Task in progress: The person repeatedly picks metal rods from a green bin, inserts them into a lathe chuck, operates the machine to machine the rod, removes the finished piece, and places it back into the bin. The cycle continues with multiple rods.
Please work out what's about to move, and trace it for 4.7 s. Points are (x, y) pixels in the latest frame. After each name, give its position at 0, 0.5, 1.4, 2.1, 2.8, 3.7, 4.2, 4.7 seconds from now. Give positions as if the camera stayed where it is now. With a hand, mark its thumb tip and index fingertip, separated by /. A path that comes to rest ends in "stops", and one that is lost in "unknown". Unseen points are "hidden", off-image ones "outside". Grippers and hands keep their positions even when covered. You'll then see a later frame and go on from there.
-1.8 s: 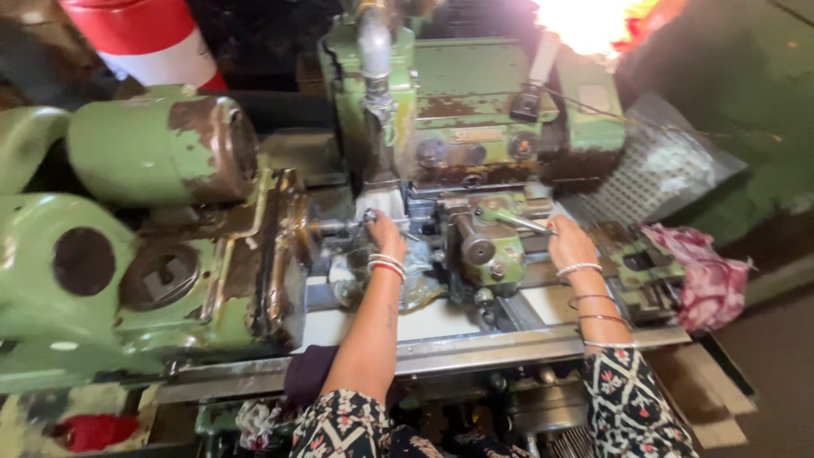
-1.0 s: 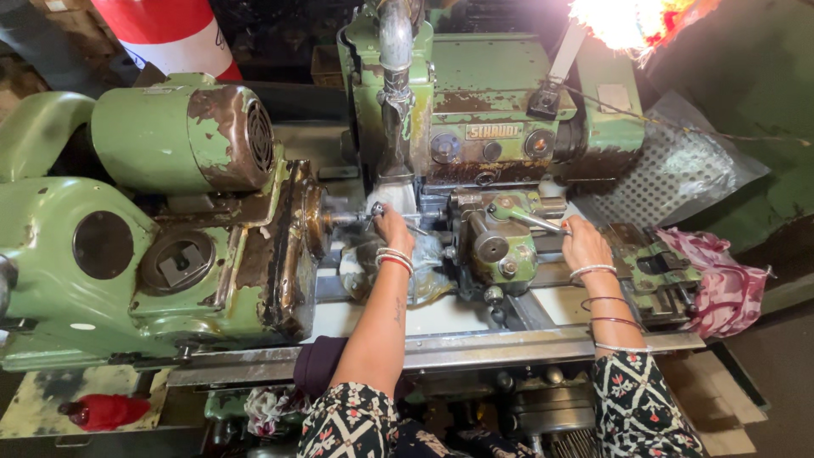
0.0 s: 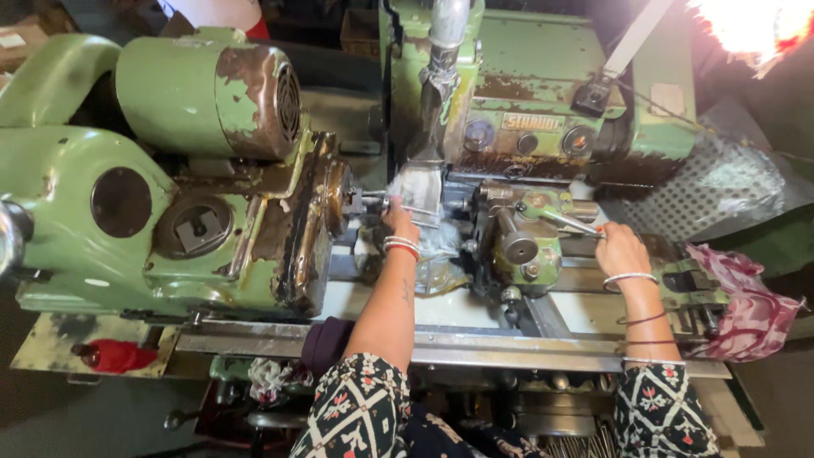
steel rod: (413, 211) (414, 221) (411, 224) (262, 301) (254, 444) (244, 440) outside hidden
steel rod: (416, 224) (411, 206) (410, 203) (410, 211) stops
small steel clamp collar: hidden hidden hidden (233, 307) (263, 426) (333, 417) (369, 412) (343, 393)
thin steel key wrench: hidden hidden (766, 340) (507, 382) (286, 418) (350, 419) (384, 420) (358, 396)
steel handwheel with long handle: (555, 410) (555, 410) (555, 410) (546, 418) (534, 418) stops
left hand: (390, 182)/(389, 186) (386, 179)/(393, 182) (392, 187)/(400, 194) (249, 315)/(238, 296) (268, 425)/(248, 417) (286, 440)/(278, 437) outside outside
right hand: (603, 233)/(601, 227) (598, 233)/(599, 228) (751, 324)/(754, 305) (555, 402)/(556, 402) (285, 414)/(286, 422) (289, 396)/(294, 397) (388, 411)/(385, 421) (360, 392)/(362, 399)

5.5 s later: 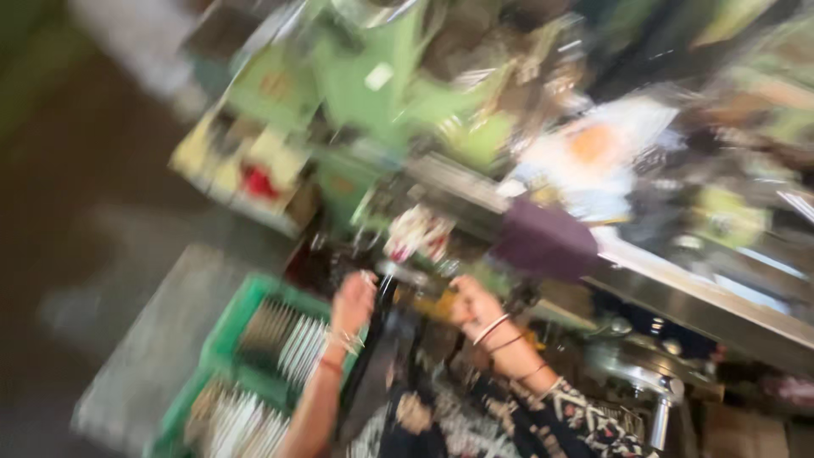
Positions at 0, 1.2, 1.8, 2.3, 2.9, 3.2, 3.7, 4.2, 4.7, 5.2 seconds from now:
steel lever with black ball knob: (799, 210) (799, 210) (799, 210) (799, 210) (799, 210) (797, 210) (788, 208) stops
steel rod: (368, 279) (442, 281) (397, 276) (419, 275) (565, 200) (635, 164) (635, 156) (635, 154) stops
small steel clamp collar: hidden (438, 279) (395, 276) (417, 276) (504, 209) (547, 177) (617, 124) (613, 122) stops
thin steel key wrench: hidden hidden hidden (602, 300) outside hidden hidden hidden hidden hidden
left hand: (367, 278)/(365, 268) (461, 281)/(450, 275) (426, 271)/(410, 278) (443, 267)/(425, 275) (635, 136)/(602, 143) (667, 100)/(656, 114) (642, 108)/(631, 119) (634, 106)/(623, 114) stops
right hand: (459, 276)/(455, 281) (451, 286)/(453, 311) (507, 300)/(503, 312) (600, 302)/(592, 311) outside outside outside outside stops

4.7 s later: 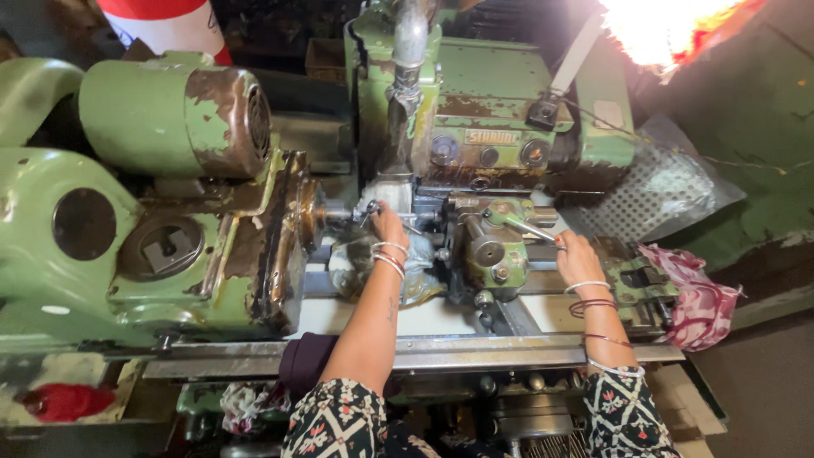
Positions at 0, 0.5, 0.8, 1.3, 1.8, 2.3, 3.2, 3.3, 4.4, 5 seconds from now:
steel rod: (406, 214) (406, 214) (406, 214) (385, 233) (382, 231) (382, 229) hidden hidden outside outside
steel rod: (404, 226) (405, 225) (398, 219) (387, 222) (388, 219) (386, 216) (384, 216) (384, 216) hidden hidden
small steel clamp collar: (373, 209) (373, 207) (369, 207) (359, 218) (358, 217) (357, 217) (353, 219) (353, 219) hidden hidden
small steel clamp collar: (356, 215) (356, 215) (356, 215) hidden hidden hidden hidden hidden (240, 447) outside
left hand: (377, 192)/(380, 197) (377, 193)/(380, 199) (373, 191)/(379, 199) (360, 198)/(372, 199) (356, 194)/(368, 194) (354, 195)/(366, 192) (416, 238)/(408, 240) (421, 238)/(412, 235) (247, 448)/(227, 438) outside/(221, 453)
right hand: (560, 243)/(557, 236) (560, 243)/(557, 237) (556, 244)/(553, 240) (561, 235)/(558, 233) (561, 235)/(556, 237) (559, 236)/(557, 236) (726, 331)/(729, 322) (637, 357)/(643, 349) (269, 424)/(265, 432) outside

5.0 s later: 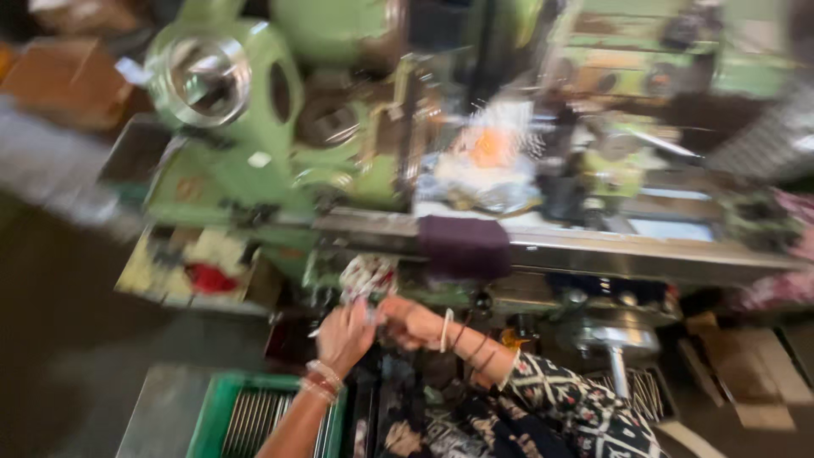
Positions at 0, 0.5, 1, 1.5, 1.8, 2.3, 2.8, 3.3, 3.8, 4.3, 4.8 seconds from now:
steel rod: (331, 328) (317, 381) (306, 424) hidden hidden hidden hidden hidden hidden hidden hidden
steel rod: hidden hidden hidden hidden outside (349, 325) (394, 335) (417, 326) (390, 315) (364, 308) (421, 262)
small steel clamp collar: (373, 314) (445, 281) (459, 276) (455, 277) (455, 280) (385, 302) (392, 293) (423, 323) (432, 338) (364, 308) (421, 262)
thin steel key wrench: hidden hidden (468, 284) (464, 286) (462, 290) (396, 313) (408, 294) (449, 290) (490, 286) (530, 282) (679, 241)
left hand: (375, 316)/(364, 297) (344, 380)/(337, 366) (300, 427)/(306, 419) outside outside (350, 326)/(350, 311) (396, 304)/(393, 288) (429, 326)/(420, 305) (450, 328)/(433, 329) (380, 291)/(367, 303) (435, 241)/(419, 254)
right hand: (383, 307)/(381, 319) (450, 282)/(449, 288) (469, 279)/(467, 287) (463, 279)/(461, 287) (463, 284)/(458, 290) (395, 304)/(391, 310) (414, 290)/(413, 288) (431, 313)/(434, 328) (441, 321)/(459, 349) (522, 286)/(518, 291) (667, 245)/(661, 240)

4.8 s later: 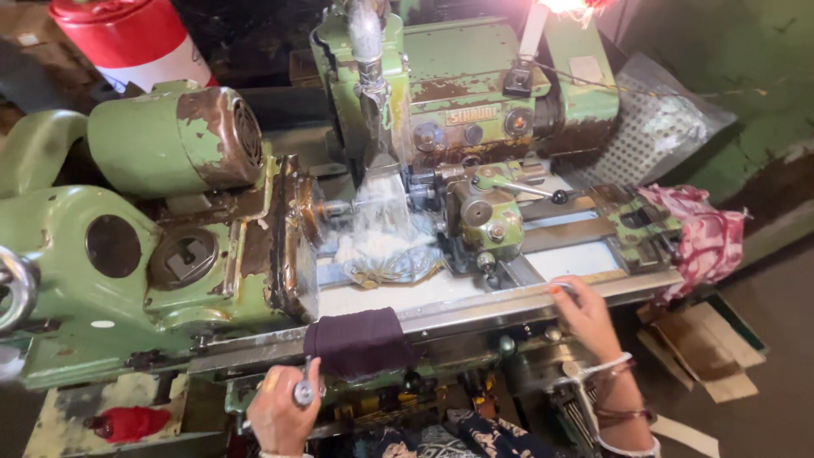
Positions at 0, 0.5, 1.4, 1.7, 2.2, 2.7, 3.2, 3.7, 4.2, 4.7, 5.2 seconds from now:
steel rod: hidden (403, 193) (403, 193) (403, 193) (403, 193) (403, 193) (403, 193) (390, 210) stops
steel rod: (304, 393) (380, 219) (402, 206) (403, 206) (401, 206) (401, 205) (399, 205) (389, 198) stops
small steel clamp collar: (304, 393) (350, 184) (373, 193) (372, 191) (370, 191) (368, 193) (367, 193) (361, 198) (358, 204) stops
thin steel key wrench: (563, 288) (582, 168) hidden hidden hidden hidden hidden hidden hidden hidden (653, 210)
left hand: (316, 362)/(299, 385) (365, 162)/(365, 184) (376, 178)/(382, 182) (373, 175)/(380, 178) (372, 177)/(377, 181) (371, 179)/(374, 183) (370, 178)/(373, 183) (359, 178)/(364, 181) stops
right hand: (554, 294)/(549, 289) (571, 171)/(576, 166) (551, 195)/(545, 185) (551, 196)/(546, 186) (553, 195)/(546, 186) (552, 193)/(546, 186) (551, 190)/(546, 185) (544, 202)/(549, 204) (552, 181)/(549, 184) (542, 205)/(546, 204) (648, 211)/(646, 182)

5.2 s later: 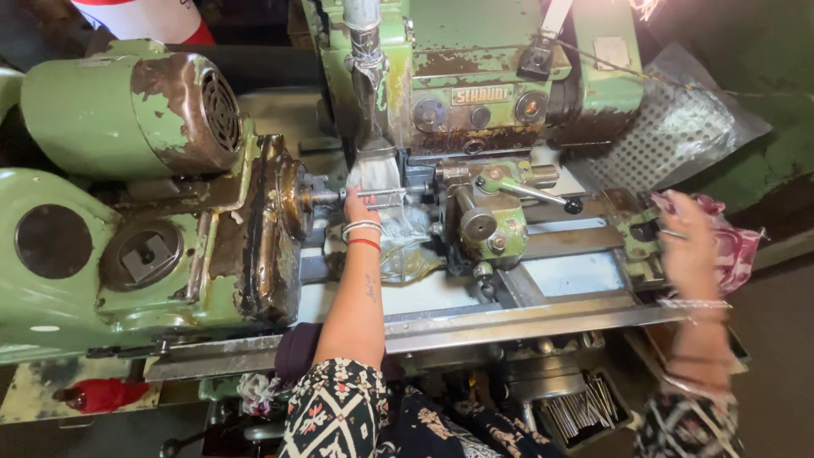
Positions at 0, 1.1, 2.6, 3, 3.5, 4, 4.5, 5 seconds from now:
steel rod: (385, 206) (221, 427) outside hidden hidden hidden hidden hidden
steel rod: hidden hidden hidden hidden outside (267, 454) outside outside
small steel clamp collar: hidden (225, 426) (323, 399) (349, 388) (334, 406) (260, 449) outside outside
thin steel key wrench: (673, 234) hidden (344, 397) (368, 389) (354, 409) (282, 448) hidden hidden
left hand: (348, 172)/(355, 175) (236, 415)/(217, 415) outside outside outside (270, 457)/(264, 431) outside outside
right hand: (667, 235)/(669, 202) (360, 406)/(365, 408) (343, 391)/(345, 399) (368, 382)/(368, 390) (350, 399)/(350, 409) (278, 440)/(278, 456) (287, 442)/outside (348, 446)/outside

